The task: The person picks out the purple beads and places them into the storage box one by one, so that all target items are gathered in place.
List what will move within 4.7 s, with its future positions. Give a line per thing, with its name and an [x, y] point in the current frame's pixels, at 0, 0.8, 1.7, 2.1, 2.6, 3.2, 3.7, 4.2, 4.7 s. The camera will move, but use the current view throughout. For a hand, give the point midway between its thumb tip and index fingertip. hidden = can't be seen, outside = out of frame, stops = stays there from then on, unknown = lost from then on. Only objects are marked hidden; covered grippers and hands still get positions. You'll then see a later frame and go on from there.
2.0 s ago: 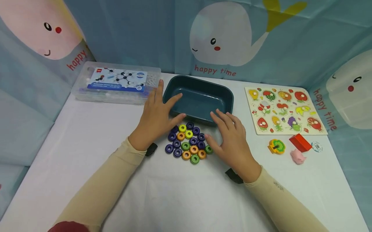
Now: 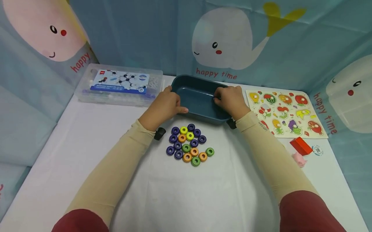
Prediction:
purple ring bead: [207, 126] [211, 97] stops
purple ring bead: [202, 139] [202, 139] [203, 135] [220, 101] [219, 101] stops
purple ring bead: [197, 133] [197, 133] [197, 133] [197, 133] [197, 133] [197, 133] [195, 131] [207, 116] [211, 113]
right hand: [212, 97] [202, 130] [201, 135] [217, 103] [215, 101] [197, 131] [192, 134] [204, 119] [216, 108]

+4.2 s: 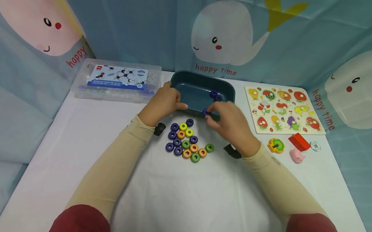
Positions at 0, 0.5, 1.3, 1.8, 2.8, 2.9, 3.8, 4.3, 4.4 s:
purple ring bead: [206, 113] [211, 110] [217, 105] stops
purple ring bead: [194, 139] [194, 139] [194, 139] [192, 140] [208, 102] stops
right hand: [204, 116] [216, 105] [191, 139] [190, 143] [206, 103] [205, 102] [175, 156] [172, 158] [175, 151]

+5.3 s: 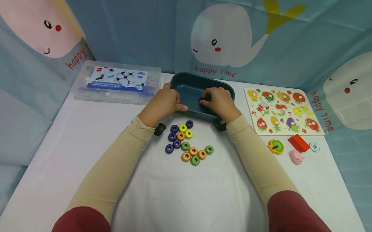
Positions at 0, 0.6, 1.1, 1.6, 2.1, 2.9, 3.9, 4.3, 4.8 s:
purple ring bead: [169, 149] [169, 149] [168, 152] [208, 104] [208, 105] [207, 96] stops
purple ring bead: [189, 124] [189, 124] [189, 124] [189, 124] [189, 124] [189, 124] [205, 104] stops
right hand: [198, 99] [169, 149] [168, 153] [206, 107] [206, 105] [185, 128] [203, 106] [202, 100] [175, 147]

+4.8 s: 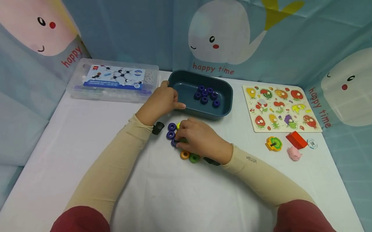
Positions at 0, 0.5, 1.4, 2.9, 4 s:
purple ring bead: [174, 143] [171, 150] [208, 104] [211, 97] [211, 97]
purple ring bead: [170, 135] [170, 135] [170, 135] [169, 141] [208, 100]
right hand: [174, 145] [170, 153] [205, 106] [168, 145] [205, 103]

